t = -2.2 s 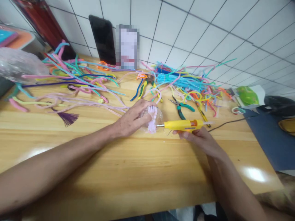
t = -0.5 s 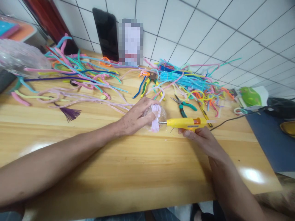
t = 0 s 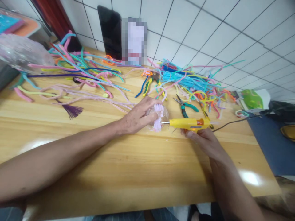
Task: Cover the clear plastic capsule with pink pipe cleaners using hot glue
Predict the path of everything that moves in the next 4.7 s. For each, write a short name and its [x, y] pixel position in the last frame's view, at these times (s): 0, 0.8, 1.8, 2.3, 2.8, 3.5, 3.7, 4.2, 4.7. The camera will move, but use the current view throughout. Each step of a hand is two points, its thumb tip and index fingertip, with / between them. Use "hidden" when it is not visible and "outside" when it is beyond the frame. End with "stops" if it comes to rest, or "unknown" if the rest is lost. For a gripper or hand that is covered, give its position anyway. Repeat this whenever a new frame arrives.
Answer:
yellow hot glue gun: [191, 124] [191, 124] [191, 124] [191, 123] [192, 126] [194, 134] stops
right hand: [187, 131]/[183, 134] [186, 131]/[186, 137] [186, 132]/[185, 136] [186, 131]/[186, 135] [187, 133]/[185, 135] [188, 137]/[188, 137] stops

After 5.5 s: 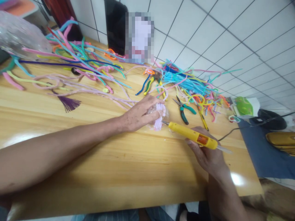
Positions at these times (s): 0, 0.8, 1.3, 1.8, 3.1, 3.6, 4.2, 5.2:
yellow hot glue gun: [193, 135] [193, 135] [191, 141] [187, 149] [235, 129] [243, 133] stops
clear plastic capsule with pink strips: [158, 116] [158, 116] [158, 116] [158, 116] [156, 116] [160, 122] [162, 126] [161, 121]
long pale pink pipe cleaner: hidden hidden hidden hidden [169, 94] [169, 94] [171, 97] [189, 81]
left hand: [161, 113]/[166, 106] [160, 113]/[165, 106] [160, 113]/[165, 105] [160, 113]/[165, 105] [157, 111]/[163, 106] [162, 121]/[169, 112] [166, 128]/[173, 115] [168, 117]/[168, 110]
right hand: [186, 138]/[187, 137] [186, 138]/[186, 137] [188, 142]/[186, 138] [192, 150]/[182, 139] [228, 133]/[234, 137] [186, 123]/[185, 130] [168, 126]/[172, 131] [168, 119]/[169, 122]

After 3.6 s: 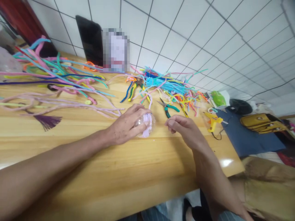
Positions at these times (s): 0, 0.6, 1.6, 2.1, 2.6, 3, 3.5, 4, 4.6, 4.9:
long pale pink pipe cleaner: [149, 98] [151, 100] [164, 84] [165, 84] [166, 83] [161, 87] [153, 93] [155, 95] stops
left hand: [146, 123]/[152, 114] [150, 129]/[156, 116] [150, 119]/[152, 112] [148, 129]/[152, 112] [149, 128]/[153, 112] [148, 129]/[153, 113] stops
right hand: [166, 121]/[168, 127] [151, 127]/[156, 131] [150, 120]/[153, 123] [150, 120]/[152, 124] [149, 120]/[152, 124] [148, 120]/[152, 121] [150, 121]/[153, 119] [150, 121]/[152, 119] [150, 121]/[151, 120] [154, 120]/[153, 120]

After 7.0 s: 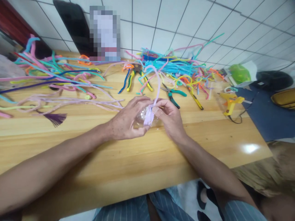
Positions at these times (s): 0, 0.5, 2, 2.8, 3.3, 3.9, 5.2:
clear plastic capsule with pink strips: [147, 116] [147, 117] [150, 121] [149, 118] [149, 120] [151, 122] [152, 120]
long pale pink pipe cleaner: [159, 77] [156, 78] [169, 80] [165, 86] [168, 85] [169, 87] [165, 90]
left hand: [148, 125]/[157, 104] [149, 125]/[157, 105] [151, 128]/[158, 111] [149, 123]/[155, 110] [149, 129]/[158, 110] [150, 131]/[160, 114] [148, 130]/[161, 122]
right hand: [150, 108]/[155, 109] [150, 108]/[155, 108] [153, 110]/[155, 108] [152, 107]/[154, 107] [152, 108]/[155, 108] [157, 105]/[156, 108] [157, 104]/[154, 105]

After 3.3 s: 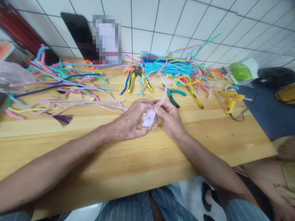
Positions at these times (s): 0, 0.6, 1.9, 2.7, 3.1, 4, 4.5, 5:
clear plastic capsule with pink strips: [149, 119] [151, 121] [152, 119] [152, 117] [146, 113] [147, 115] [146, 113] [146, 112]
long pale pink pipe cleaner: [166, 85] [167, 87] [164, 90] [162, 90] [149, 85] [150, 89] [166, 79] [165, 82]
left hand: [149, 127]/[157, 109] [150, 130]/[159, 113] [149, 128]/[160, 121] [151, 125]/[158, 117] [149, 113]/[151, 103] [148, 120]/[155, 103] [147, 112]/[149, 101] [148, 111]/[152, 100]
right hand: [152, 107]/[155, 107] [156, 105]/[156, 107] [156, 103]/[154, 105] [155, 102]/[154, 107] [154, 111]/[157, 109] [152, 116]/[156, 121] [151, 110]/[155, 114] [149, 109]/[153, 113]

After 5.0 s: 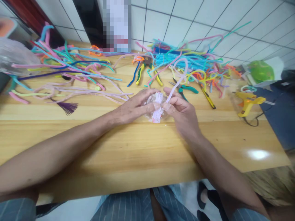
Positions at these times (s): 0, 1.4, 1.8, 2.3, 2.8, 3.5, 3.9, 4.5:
yellow hot glue gun: [249, 101] [249, 101] [249, 101] [249, 101] [249, 101] [249, 101] [235, 102] [200, 105]
clear plastic capsule with pink strips: [156, 107] [158, 97] [158, 97] [157, 96] [155, 102] [157, 104] stops
long pale pink pipe cleaner: [183, 74] [210, 69] [214, 81] [189, 76] [180, 85] stops
left hand: [159, 107]/[163, 95] [162, 113]/[164, 114] [163, 113]/[164, 113] [156, 104]/[155, 77] [158, 114]/[158, 89] [160, 120]/[162, 91] [159, 119]/[162, 93] [159, 117]/[162, 92]
right hand: [161, 104]/[164, 109] [170, 108]/[168, 109] [171, 109]/[168, 108] [180, 95]/[178, 103] [163, 109]/[164, 100] [253, 109]/[255, 111] unknown

